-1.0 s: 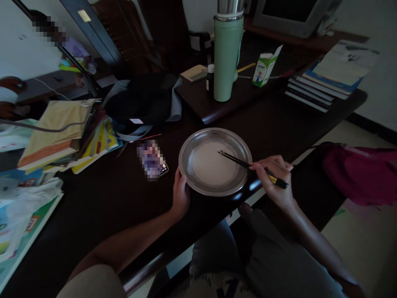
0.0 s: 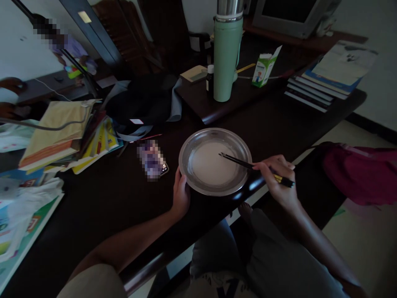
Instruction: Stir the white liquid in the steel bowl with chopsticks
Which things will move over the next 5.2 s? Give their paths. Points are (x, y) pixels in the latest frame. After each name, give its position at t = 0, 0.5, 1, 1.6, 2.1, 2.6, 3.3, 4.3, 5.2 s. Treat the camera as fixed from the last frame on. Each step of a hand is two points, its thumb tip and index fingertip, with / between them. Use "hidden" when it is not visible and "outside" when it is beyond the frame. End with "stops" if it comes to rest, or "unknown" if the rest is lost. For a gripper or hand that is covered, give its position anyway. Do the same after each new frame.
black chopsticks with gold bands: (255, 168) (236, 175) (264, 173) (234, 168) (270, 180) (235, 169) (248, 183) (251, 182) (265, 182)
right hand: (259, 164)/(253, 172) (240, 172)/(235, 178) (266, 167)/(261, 176) (238, 167)/(234, 172) (270, 170)/(265, 180) (240, 167)/(235, 172) (250, 178)/(247, 186) (253, 176)/(249, 184) (266, 171)/(261, 182)

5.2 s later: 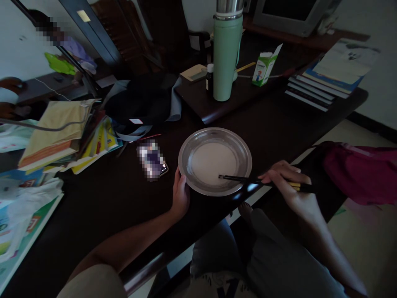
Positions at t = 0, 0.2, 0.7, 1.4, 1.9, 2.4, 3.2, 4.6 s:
black chopsticks with gold bands: (265, 182) (238, 177) (263, 172) (244, 166) (263, 182) (244, 164) (240, 166) (271, 181)
right hand: (266, 171)/(261, 182) (242, 174)/(238, 181) (265, 165)/(259, 174) (248, 164)/(243, 168) (263, 175)/(259, 184) (248, 164)/(243, 168) (243, 165)/(239, 170) (269, 171)/(266, 180)

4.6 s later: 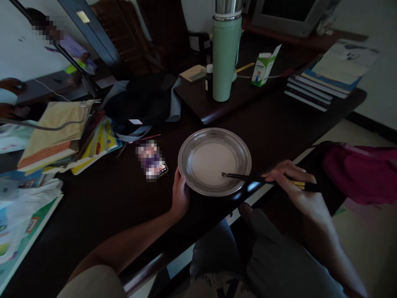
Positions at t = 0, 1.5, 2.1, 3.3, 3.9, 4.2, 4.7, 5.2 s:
black chopsticks with gold bands: (270, 181) (240, 165) (253, 182) (238, 175) (268, 176) (249, 182) (254, 168) (247, 180)
right hand: (268, 171)/(265, 180) (244, 163)/(239, 169) (256, 173)/(252, 184) (241, 171)/(237, 179) (268, 169)/(263, 178) (251, 176)/(247, 184) (258, 164)/(252, 171) (250, 173)/(246, 181)

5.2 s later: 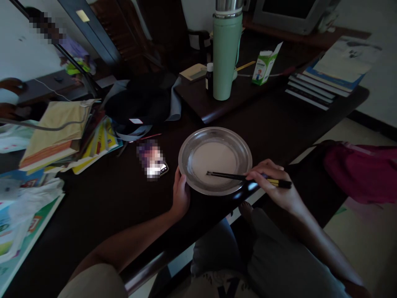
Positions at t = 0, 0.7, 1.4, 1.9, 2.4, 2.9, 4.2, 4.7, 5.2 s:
black chopsticks with gold bands: (248, 179) (271, 172) (243, 164) (265, 179) (244, 165) (263, 178) (242, 174) (258, 165) (249, 178)
right hand: (251, 172)/(247, 180) (271, 165)/(266, 172) (247, 162)/(242, 168) (269, 167)/(264, 178) (248, 162)/(243, 168) (265, 168)/(261, 179) (245, 169)/(240, 178) (262, 159)/(256, 167) (252, 170)/(248, 180)

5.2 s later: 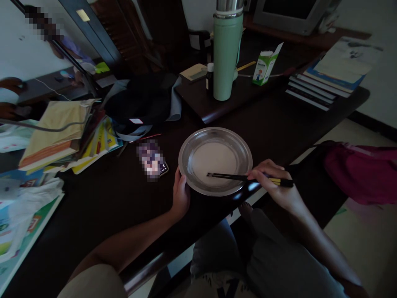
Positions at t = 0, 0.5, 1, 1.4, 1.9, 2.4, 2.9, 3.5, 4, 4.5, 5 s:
black chopsticks with gold bands: (249, 179) (251, 163) (262, 180) (238, 166) (272, 177) (238, 165) (269, 174) (237, 165) (269, 175) (239, 171) (257, 163)
right hand: (252, 171)/(248, 181) (254, 159)/(249, 166) (263, 169)/(260, 181) (242, 162)/(237, 169) (270, 167)/(266, 177) (242, 163)/(236, 169) (270, 165)/(265, 174) (241, 162)/(237, 169) (270, 165)/(265, 174) (243, 165)/(239, 174) (260, 157)/(254, 165)

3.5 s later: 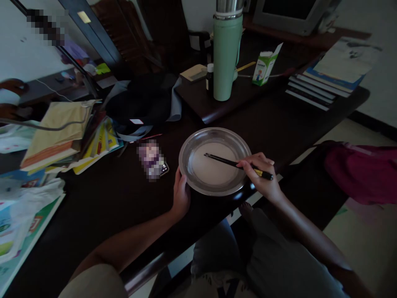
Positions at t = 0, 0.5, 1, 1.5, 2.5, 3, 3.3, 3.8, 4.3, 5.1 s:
black chopsticks with gold bands: (238, 165) (269, 174) (239, 171) (257, 162) (248, 163) (259, 179) (235, 171) (262, 167) (242, 178) (264, 177)
right hand: (242, 162)/(237, 169) (270, 165)/(265, 173) (243, 165)/(239, 174) (260, 157)/(254, 165) (251, 159)/(246, 165) (261, 169)/(257, 180) (239, 167)/(234, 175) (266, 161)/(260, 169) (245, 172)/(241, 181) (267, 168)/(262, 179)

